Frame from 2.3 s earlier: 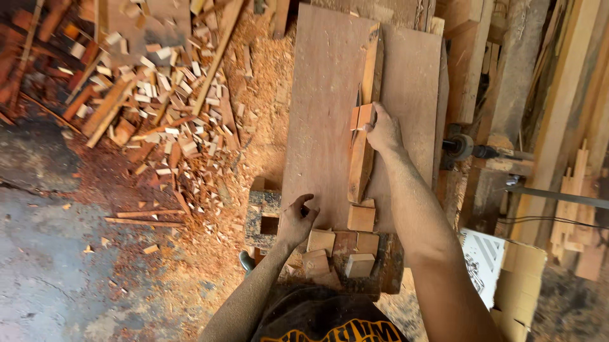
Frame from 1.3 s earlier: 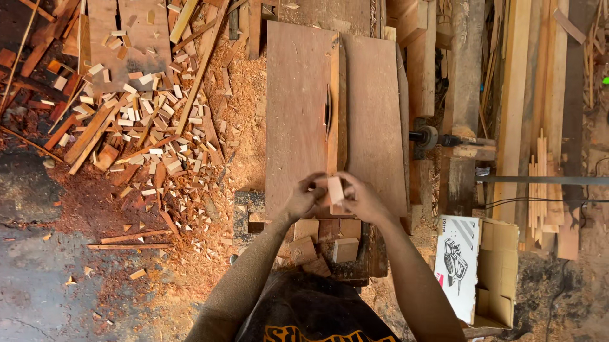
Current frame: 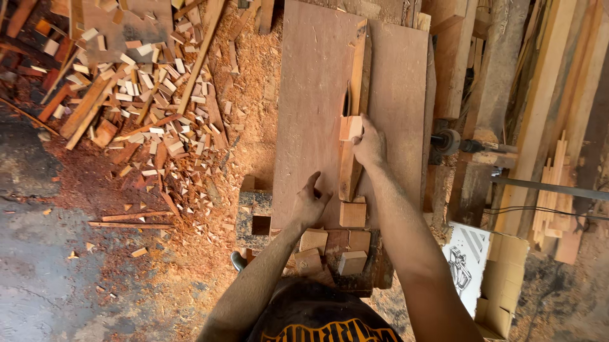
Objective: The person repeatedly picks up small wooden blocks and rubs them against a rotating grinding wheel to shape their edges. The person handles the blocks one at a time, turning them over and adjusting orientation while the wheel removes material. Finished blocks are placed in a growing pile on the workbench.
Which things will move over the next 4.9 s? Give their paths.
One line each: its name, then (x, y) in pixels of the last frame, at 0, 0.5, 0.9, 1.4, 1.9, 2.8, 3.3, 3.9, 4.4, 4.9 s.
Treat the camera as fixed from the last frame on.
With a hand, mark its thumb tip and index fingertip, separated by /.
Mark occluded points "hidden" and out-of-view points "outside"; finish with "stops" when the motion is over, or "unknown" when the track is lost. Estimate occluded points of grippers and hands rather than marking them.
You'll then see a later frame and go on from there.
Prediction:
small pale wooden block: (351, 128) (351, 166) (335, 204) (321, 88) (289, 161) (334, 161) (341, 151) (338, 126) (334, 191) (330, 228)
left hand: (332, 192)/(317, 170) (313, 199)/(308, 190) (326, 190)/(330, 191) (314, 88)/(311, 86) (280, 153)/(285, 147) (329, 185)/(328, 171) (339, 178)/(335, 158) (306, 213)/(303, 198) (318, 214)/(319, 208) (322, 215)/(328, 212)
right hand: (358, 141)/(365, 117) (354, 176)/(359, 151) (346, 227)/(360, 192) (369, 280)/(378, 271) (367, 292)/(370, 279) (337, 173)/(346, 145) (342, 162)/(353, 138) (340, 135)/(353, 110) (334, 208)/(350, 189) (339, 242)/(337, 209)

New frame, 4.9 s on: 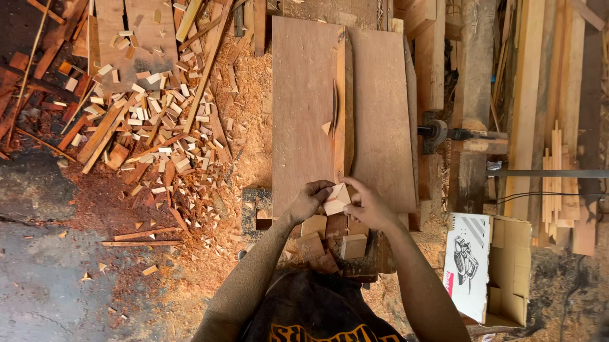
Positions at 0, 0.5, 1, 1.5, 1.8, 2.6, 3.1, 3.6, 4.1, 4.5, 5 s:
small pale wooden block: (337, 199) (334, 147) (336, 127) (343, 134) (405, 230) hidden hidden hidden hidden hidden hidden
small orange-brown wooden block: (314, 227) (314, 227) (314, 227) (314, 227) (314, 227) (331, 199) (347, 210) (354, 200) (344, 217) (350, 191) (347, 173)
left hand: (329, 188)/(334, 186) (341, 179)/(332, 154) (329, 184)/(322, 164) (299, 206)/(299, 196) (296, 232)/(293, 220) (332, 213)/(335, 202) (341, 216)/(340, 210) (352, 216)/(345, 209) (344, 224)/(346, 210) (339, 213)/(334, 194) (353, 216)/(338, 182)
right hand: (346, 208)/(342, 179) (338, 155)/(345, 132) (340, 132)/(348, 111) (346, 138)/(353, 115) (408, 242)/(417, 227) (351, 240)/(372, 209) (347, 233)/(360, 200) (357, 222)/(358, 202) (358, 232)/(356, 198) (356, 207)/(364, 177) (353, 189)/(364, 160)

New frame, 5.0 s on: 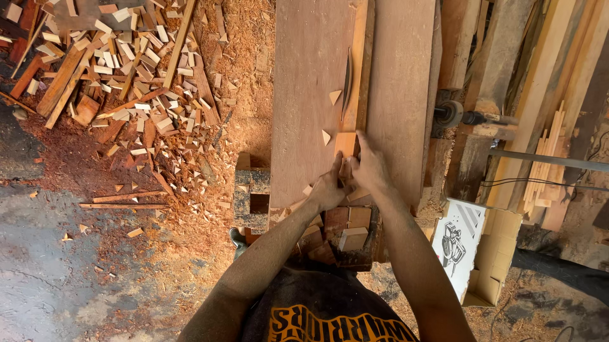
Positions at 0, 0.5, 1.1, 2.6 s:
small orange-brown wooden block: (345, 144) (348, 120) (352, 103) (333, 185)
left hand: (348, 189)/(335, 153) (344, 183)/(335, 157) (309, 196)/(304, 184) (331, 183)/(331, 174)
right hand: (350, 160)/(364, 131) (353, 132)/(364, 103) (354, 112)/(364, 84) (337, 203)/(339, 169)

